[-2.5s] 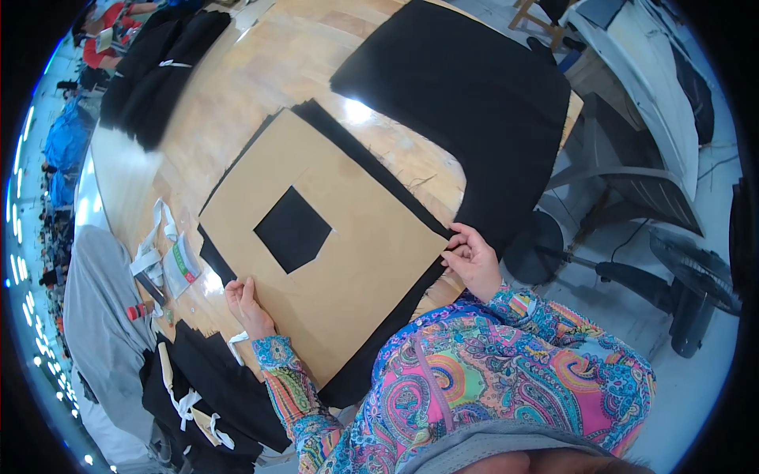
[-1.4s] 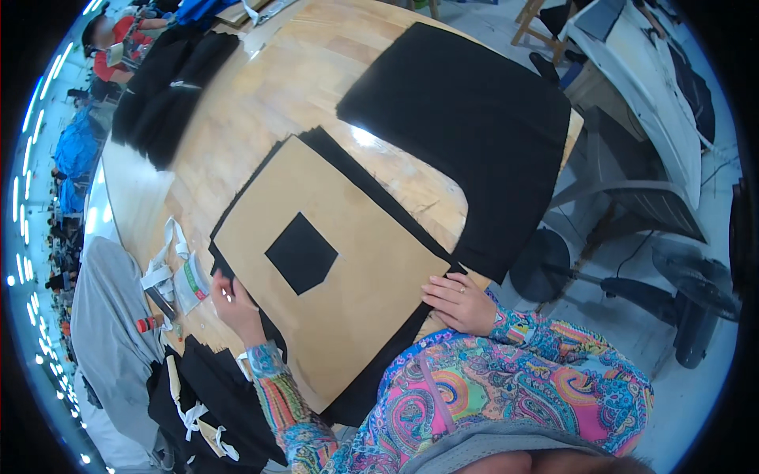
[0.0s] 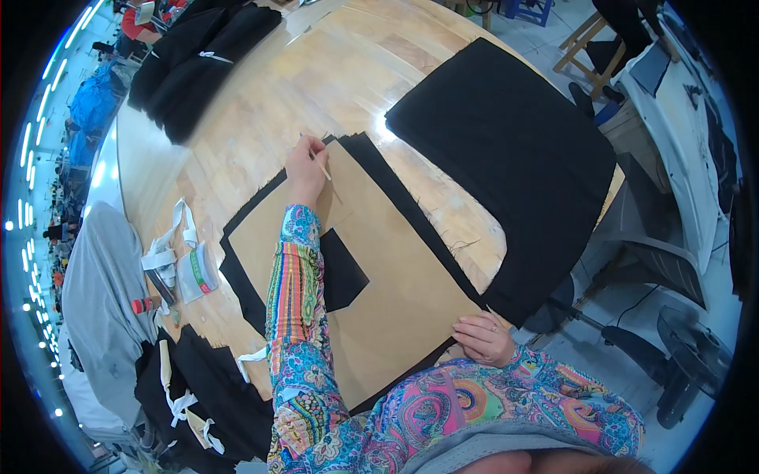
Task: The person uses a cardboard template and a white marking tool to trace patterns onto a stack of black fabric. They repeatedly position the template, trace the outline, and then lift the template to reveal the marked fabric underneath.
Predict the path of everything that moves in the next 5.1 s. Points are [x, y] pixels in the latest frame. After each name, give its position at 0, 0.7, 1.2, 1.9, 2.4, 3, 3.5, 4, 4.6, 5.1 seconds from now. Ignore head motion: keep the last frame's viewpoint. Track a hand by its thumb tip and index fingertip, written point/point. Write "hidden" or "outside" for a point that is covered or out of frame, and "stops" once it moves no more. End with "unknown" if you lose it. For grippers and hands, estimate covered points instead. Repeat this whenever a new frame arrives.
right hand: [464, 342]/[457, 335] [464, 346]/[458, 339] [463, 348]/[456, 341] [466, 321]/[466, 305] [468, 305]/[454, 290] [467, 305]/[454, 293] [475, 307]/[456, 292] [478, 305]/[458, 290] [468, 307]/[457, 290] [407, 282]/[400, 268]

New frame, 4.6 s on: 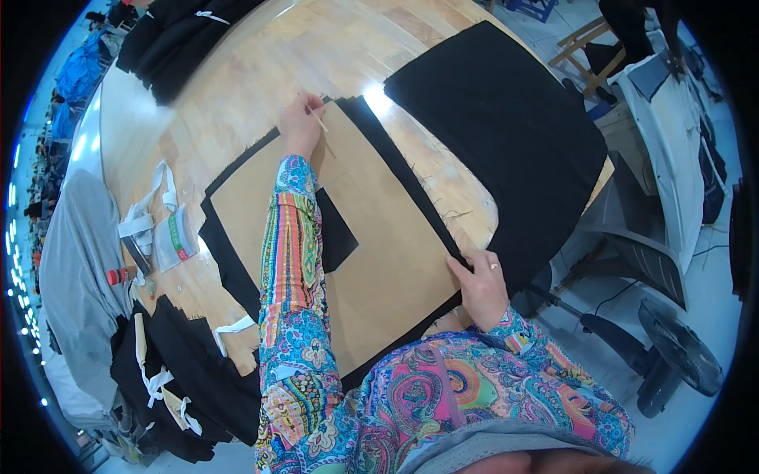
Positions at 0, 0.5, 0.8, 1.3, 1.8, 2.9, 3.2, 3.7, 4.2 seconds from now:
thin white marking pen: [319, 121] [317, 121] [321, 118] [314, 150] [306, 192] [250, 233] stops
left hand: [323, 108]/[318, 105] [323, 106]/[319, 103] [326, 104]/[323, 100] [287, 155]/[292, 148] [318, 186]/[316, 183] [269, 223]/[267, 221] stops
right hand: [459, 280]/[448, 262] [398, 250]/[392, 236] [378, 201]/[350, 174] [407, 226]/[345, 170] [369, 197]/[335, 180] [410, 221]/[336, 176] stops

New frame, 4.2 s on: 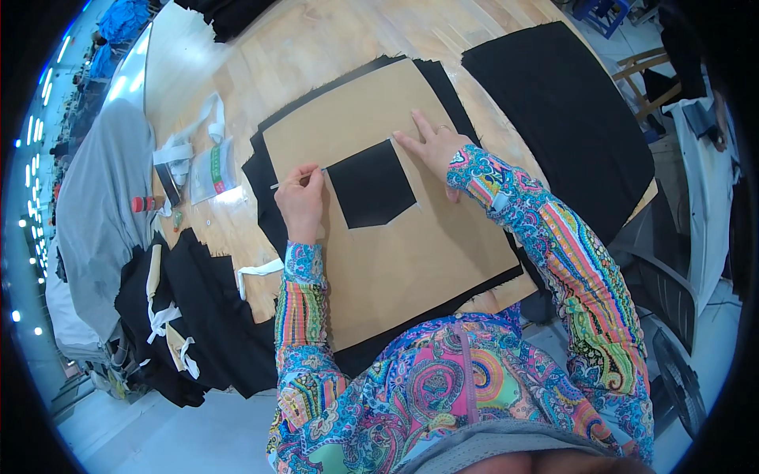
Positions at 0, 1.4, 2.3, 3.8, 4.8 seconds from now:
thin white marking pen: [296, 179] [358, 237] [335, 237] [362, 232] [368, 148]
left hand: [317, 169]/[315, 167] [376, 229]/[375, 225] [356, 229]/[356, 224] [376, 223]/[375, 218] [385, 145]/[380, 143]

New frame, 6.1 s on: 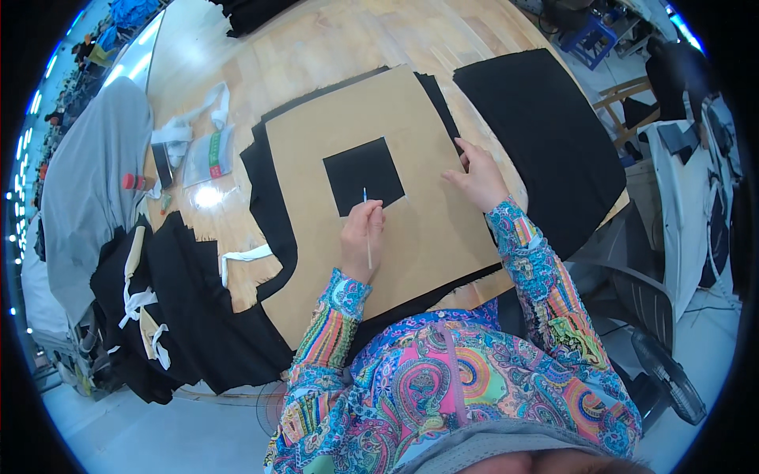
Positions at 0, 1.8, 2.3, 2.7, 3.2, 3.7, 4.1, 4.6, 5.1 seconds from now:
brown cardboard template with pocket cutout: [379, 201] [203, 280] stops
thin white marking pen: [368, 228] [386, 306] [372, 300] [339, 251] [261, 123] [505, 169] [533, 263] [542, 283] [364, 253]
black fabric panel: [382, 187] [364, 214] [365, 204] [368, 173] [500, 135] [560, 64] [553, 148] [550, 155] [557, 145]
left hand: [378, 210]/[378, 203] [394, 304]/[394, 300] [378, 301]/[377, 297] [290, 293]/[289, 285] [294, 106]/[274, 110] [526, 149]/[534, 151] [531, 264]/[539, 264] [539, 294]/[545, 290] [390, 243]/[386, 239]
right hand: [447, 175]/[455, 144] [474, 248]/[482, 228] [432, 276]/[425, 267] [484, 222]/[466, 212] [599, 50]/[595, 37] [656, 45]/[648, 34] [618, 159]/[612, 151] [622, 180]/[617, 171] [570, 182]/[569, 171]

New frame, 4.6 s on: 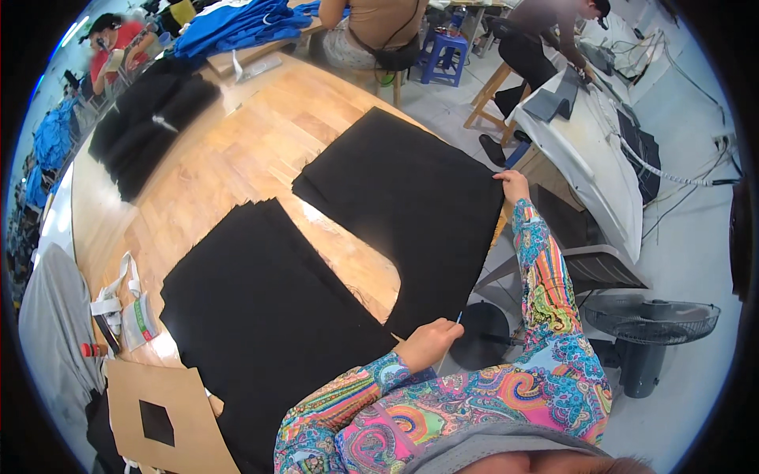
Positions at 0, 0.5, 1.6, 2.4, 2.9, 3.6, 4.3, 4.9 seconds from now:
thin white marking pen: [452, 332] [273, 376] [279, 431] hidden hidden [254, 413] [188, 456] outside
black fabric panel: [417, 207] [398, 208] stops
black fabric panel: [267, 310] [267, 310] [254, 358] [259, 332] [259, 325] [240, 347] [246, 348] [246, 348]
left hand: [454, 341]/[457, 336] [289, 361]/[285, 359] [284, 421]/[278, 422] [204, 254]/[197, 250] [217, 236]/[212, 234] [255, 400]/[252, 398] [186, 442]/[175, 449] [158, 463]/[157, 469]
right hand: [507, 181]/[497, 177] [435, 229]/[429, 220] [369, 309]/[372, 307] [360, 321]/[367, 316] [370, 322]/[376, 316] [375, 335]/[381, 332] [348, 352]/[333, 323] [242, 305]/[231, 270]

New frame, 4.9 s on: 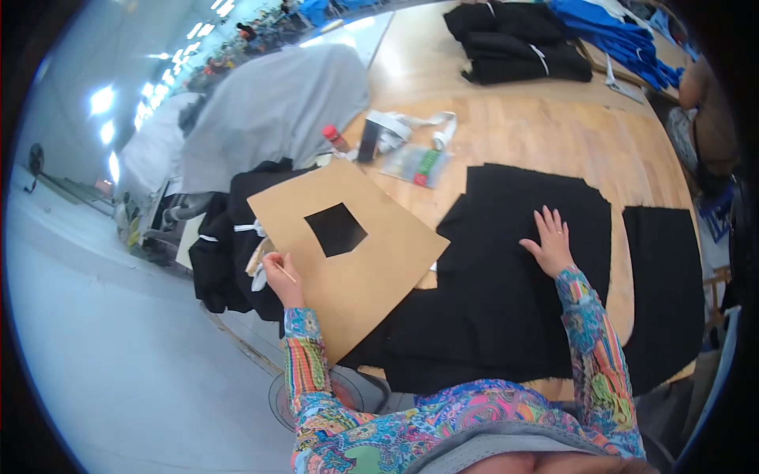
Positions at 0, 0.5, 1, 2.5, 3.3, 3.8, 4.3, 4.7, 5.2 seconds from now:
brown cardboard template with pocket cutout: [347, 249] [362, 236] [457, 273] [474, 282] [473, 279] [473, 279] [473, 282] stops
thin white marking pen: [283, 271] [246, 277] [346, 258] hidden hidden hidden hidden hidden hidden
left hand: [289, 253]/[281, 255] [267, 258]/[256, 260] [367, 258]/[363, 258] [484, 263]/[475, 258] [490, 242]/[480, 242] [494, 243]/[482, 241] [494, 242]/[485, 243] [497, 245]/[485, 246] [491, 245]/[485, 246]
right hand: [526, 242]/[541, 212] [509, 262]/[504, 227] [531, 292]/[529, 267] [532, 309]/[533, 288] [531, 310]/[532, 288] stops

